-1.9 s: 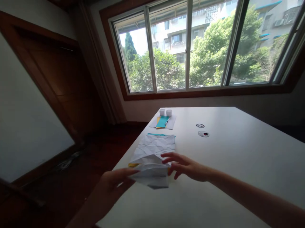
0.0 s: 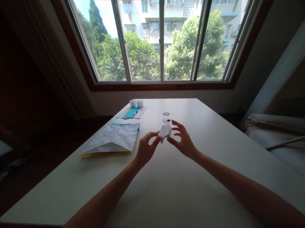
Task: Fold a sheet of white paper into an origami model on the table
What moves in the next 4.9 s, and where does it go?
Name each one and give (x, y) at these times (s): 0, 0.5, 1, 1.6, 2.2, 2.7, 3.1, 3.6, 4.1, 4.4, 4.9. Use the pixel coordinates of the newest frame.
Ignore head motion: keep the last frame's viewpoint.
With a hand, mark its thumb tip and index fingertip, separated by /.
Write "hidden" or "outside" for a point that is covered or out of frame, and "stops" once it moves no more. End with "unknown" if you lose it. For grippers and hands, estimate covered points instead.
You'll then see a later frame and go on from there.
white origami paper: (165, 132) (161, 139) (164, 143) (165, 145) (164, 146) (164, 145) (165, 144) (164, 144) (162, 144) (163, 142) (163, 140)
left hand: (161, 137)/(161, 136) (158, 134)/(161, 139) (166, 145)/(166, 140) (164, 142)/(165, 140) (164, 140)/(163, 139) (162, 139)/(162, 138) (162, 138)/(162, 138) (159, 137)/(160, 139) (158, 135)/(158, 140) (163, 139)/(157, 137) (162, 138)/(162, 138)
right hand: (168, 139)/(170, 123) (170, 135)/(166, 131) (171, 134)/(168, 128) (166, 139)/(165, 139) (170, 137)/(165, 129) (168, 137)/(166, 129) (168, 137)/(169, 136) (168, 145)/(163, 145) (166, 141)/(167, 129) (165, 143)/(165, 133) (166, 140)/(165, 137)

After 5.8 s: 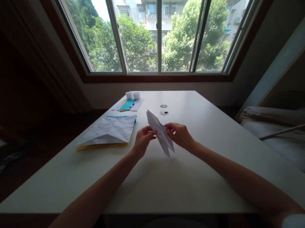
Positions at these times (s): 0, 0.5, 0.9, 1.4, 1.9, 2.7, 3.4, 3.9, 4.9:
white origami paper: (161, 132) (160, 133) (160, 131) (160, 126) (161, 127) (159, 129) (159, 133) (160, 135) (159, 136)
left hand: (158, 131)/(156, 132) (162, 133)/(156, 128) (160, 132)/(156, 128) (155, 130)/(148, 121) (157, 131)/(151, 123) (157, 133)/(158, 128) (161, 133)/(160, 128) stops
right hand: (168, 130)/(164, 128) (166, 130)/(163, 128) (168, 129)/(165, 126) (169, 126)/(167, 126) (166, 127)/(167, 128) (164, 130)/(163, 127) (163, 134)/(161, 128) (161, 136)/(164, 131) (162, 133)/(166, 129)

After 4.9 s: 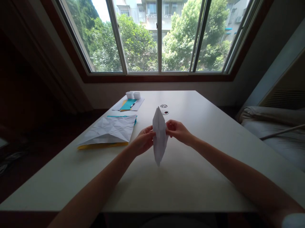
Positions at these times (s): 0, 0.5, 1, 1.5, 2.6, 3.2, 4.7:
white origami paper: (159, 135) (160, 134) (160, 133) (160, 130) (161, 129) (160, 126) (153, 123)
left hand: (158, 133)/(162, 128) (159, 132)/(155, 130) (157, 129)/(154, 126) (155, 129)/(157, 126) (152, 124)/(151, 126) (156, 127)/(157, 125) (136, 123)/(139, 112)
right hand: (162, 132)/(166, 129) (164, 130)/(169, 129) (165, 127)/(163, 127) (170, 121)/(167, 124) (165, 124)/(168, 124) (165, 131)/(166, 129) (174, 121)/(171, 119)

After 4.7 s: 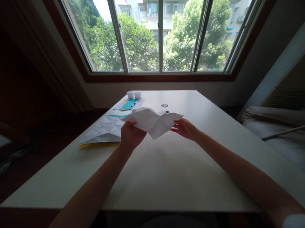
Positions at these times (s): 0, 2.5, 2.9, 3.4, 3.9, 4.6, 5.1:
white origami paper: (153, 122) (154, 122) (161, 125) (173, 121) (171, 125) (172, 122) (166, 120)
left hand: (137, 122)/(140, 111) (150, 122)/(151, 120) (156, 128)/(159, 129) (148, 116)/(149, 121) (169, 126)/(166, 123) (169, 118)/(167, 119) (161, 120)/(160, 117)
right hand: (174, 121)/(172, 119) (171, 121)/(172, 116) (172, 119)/(172, 115) (182, 117)/(182, 116) (179, 121)/(181, 123) (179, 113)/(177, 115) (173, 119)/(170, 117)

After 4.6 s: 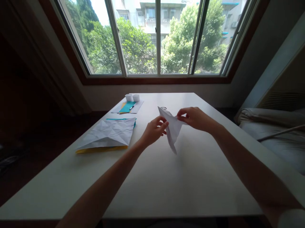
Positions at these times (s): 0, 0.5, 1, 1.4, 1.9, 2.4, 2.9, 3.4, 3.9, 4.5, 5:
white origami paper: (172, 127) (166, 124) (163, 124) (168, 132) (168, 137) (168, 133) (171, 136) (174, 137) (171, 137) (175, 134) (176, 138)
left hand: (169, 123)/(167, 124) (162, 125)/(160, 122) (155, 123)/(153, 118) (158, 120)/(152, 117) (159, 128)/(158, 126) (158, 128)/(154, 126) (161, 130)/(156, 130) (163, 132)/(159, 133) (161, 137)/(160, 135) (158, 136)/(163, 133) (158, 141)/(163, 139)
right hand: (179, 118)/(177, 119) (173, 123)/(170, 121) (168, 120)/(167, 120) (172, 118)/(172, 118) (169, 118)/(166, 123) (168, 121)/(170, 119) (169, 123)/(171, 122) (174, 125)/(175, 121) (169, 131)/(165, 131) (168, 140)/(163, 130) (171, 131)/(169, 130)

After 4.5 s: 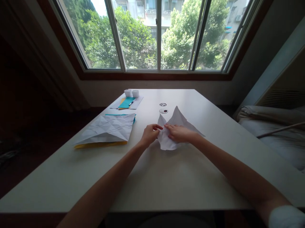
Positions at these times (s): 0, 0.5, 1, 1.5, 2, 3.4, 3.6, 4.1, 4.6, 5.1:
white origami paper: (175, 130) (176, 135) (179, 134) (179, 136) (177, 139) (171, 123) (173, 122) (175, 119) (165, 118) (167, 114)
left hand: (158, 132)/(163, 129) (158, 137)/(163, 135) (163, 143)/(171, 140) (168, 146)/(169, 142) (172, 152)/(171, 143) (157, 126)/(156, 129) (161, 126)/(160, 129) (163, 128)/(161, 129) (152, 120)/(151, 122) (156, 124)/(156, 117)
right hand: (168, 136)/(164, 126) (171, 127)/(169, 126) (171, 126)/(171, 125) (171, 126)/(171, 125) (174, 132)/(168, 127) (162, 130)/(161, 125) (164, 126)/(164, 124) (166, 127)/(165, 124) (172, 115)/(174, 110) (176, 117)/(177, 111)

